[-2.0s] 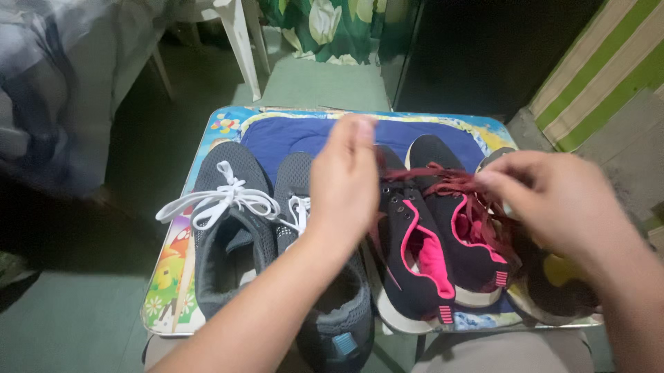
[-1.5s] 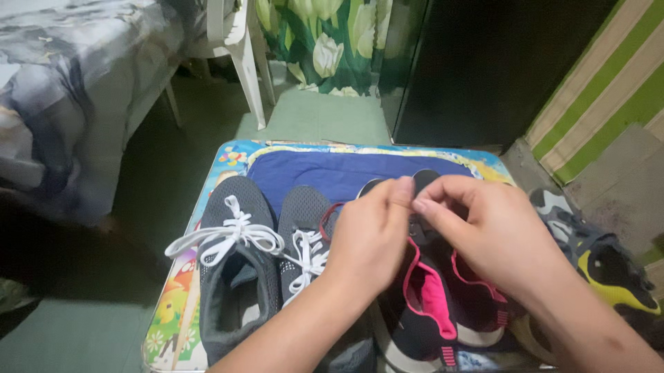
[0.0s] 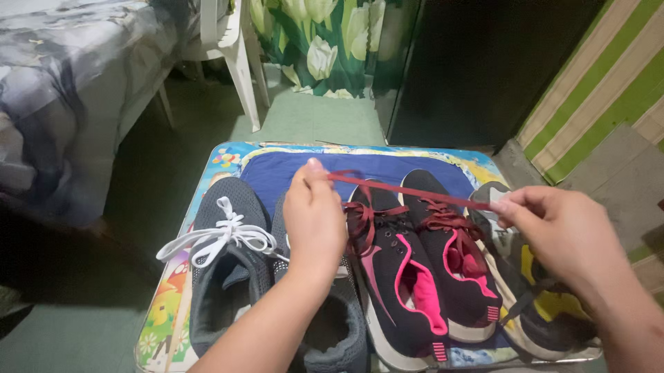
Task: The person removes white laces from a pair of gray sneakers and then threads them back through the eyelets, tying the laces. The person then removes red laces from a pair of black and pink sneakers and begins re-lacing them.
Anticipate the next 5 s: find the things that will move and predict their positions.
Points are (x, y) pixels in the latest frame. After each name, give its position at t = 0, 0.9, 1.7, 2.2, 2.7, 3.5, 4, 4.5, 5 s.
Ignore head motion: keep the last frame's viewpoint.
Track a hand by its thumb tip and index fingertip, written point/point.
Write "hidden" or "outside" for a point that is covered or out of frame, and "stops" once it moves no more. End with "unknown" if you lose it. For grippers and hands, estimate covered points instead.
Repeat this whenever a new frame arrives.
dark red shoelace: (389, 191) (391, 193) (400, 204) (391, 217) (386, 215) (385, 213) (396, 215) (450, 230) (379, 202)
left hand: (313, 159)/(333, 175) (337, 166)/(350, 193) (381, 192)/(379, 212) (377, 208)/(367, 186) (378, 215)/(372, 191) (383, 230)/(378, 194) (419, 261)/(354, 179) (405, 260)/(356, 189) (362, 193)/(367, 185)
right hand: (498, 204)/(507, 218) (455, 206)/(448, 206) (465, 167)/(452, 160) (402, 199)/(400, 190) (392, 215)/(383, 200) (402, 211)/(394, 204) (478, 173)/(469, 167) (576, 179)/(585, 171) (413, 218)/(405, 216)

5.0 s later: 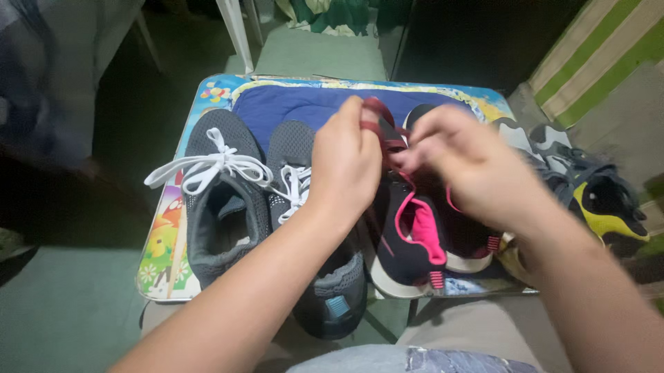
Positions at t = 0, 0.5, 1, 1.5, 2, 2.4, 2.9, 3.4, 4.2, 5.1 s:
dark red shoelace: (384, 126) (372, 107) (379, 165) (455, 219) (396, 150) (387, 160) (372, 135) (393, 193) (381, 203) (382, 205)
left hand: (366, 116)/(372, 108) (353, 95)/(342, 95) (510, 292)/(494, 251) (375, 184)/(406, 157) (394, 145)/(382, 149) (372, 94)/(377, 105) (437, 175)/(413, 205) (378, 159)/(365, 153) (393, 116)/(375, 147) (387, 66)/(430, 78)
right hand: (421, 143)/(412, 142) (417, 137)/(413, 132) (543, 163)/(522, 148) (597, 214)/(593, 201) (400, 182)/(390, 171) (391, 181)/(384, 168) (405, 160)/(400, 145) (411, 165)/(408, 161) (391, 169)/(388, 153) (391, 173)/(390, 166)

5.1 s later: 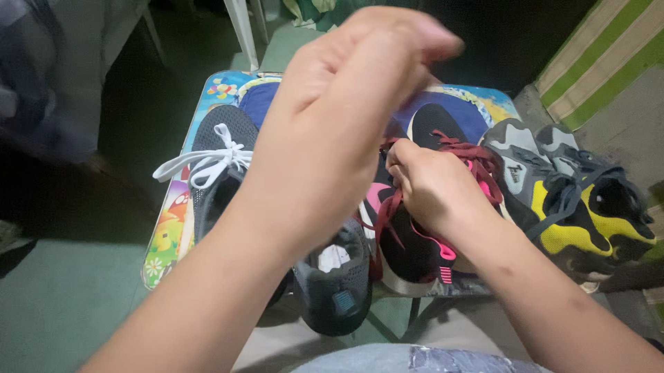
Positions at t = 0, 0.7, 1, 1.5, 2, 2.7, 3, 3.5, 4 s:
dark red shoelace: (386, 202) (375, 190) (375, 183) (387, 207) (402, 230) (403, 87) (382, 116) (409, 181) (425, 205)
left hand: (397, 60)/(441, 72) (499, 300)/(518, 368) (495, 256)/(510, 332) (368, 144)/(356, 152) (391, 175)/(374, 172) (362, 74)/(364, 118) (254, 51)/(269, 89) (327, 154)/(326, 161) (405, 178)/(398, 169)
right hand: (394, 170)/(393, 163) (396, 172)/(395, 163) (394, 170)/(391, 160) (453, 141)/(449, 139) (450, 218)/(439, 231) (476, 79)/(467, 77) (515, 122)/(515, 121) (530, 144)/(521, 143) (499, 323)/(457, 338)

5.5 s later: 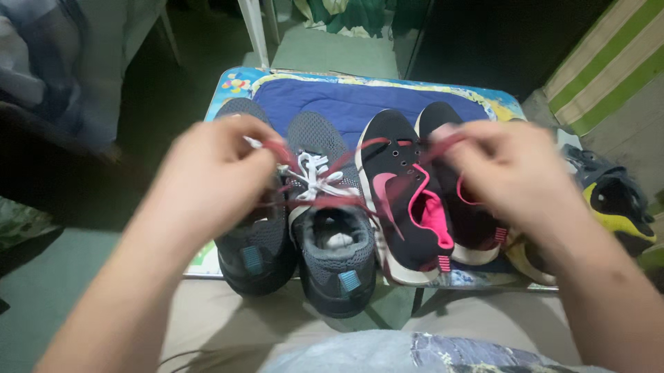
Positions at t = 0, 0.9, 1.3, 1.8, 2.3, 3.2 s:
dark red shoelace: (358, 166) (378, 142) (365, 142) (262, 162) (252, 176) (306, 168)
left hand: (263, 161)/(275, 152) (275, 109)/(278, 103) (236, 85)/(262, 92) (415, 173)/(401, 207) (409, 162)/(405, 194) (228, 160)/(221, 163)
right hand: (450, 146)/(443, 150) (529, 88)/(494, 88) (561, 78)/(528, 50) (387, 258)/(352, 250) (403, 203)/(403, 198) (382, 181)/(381, 159)

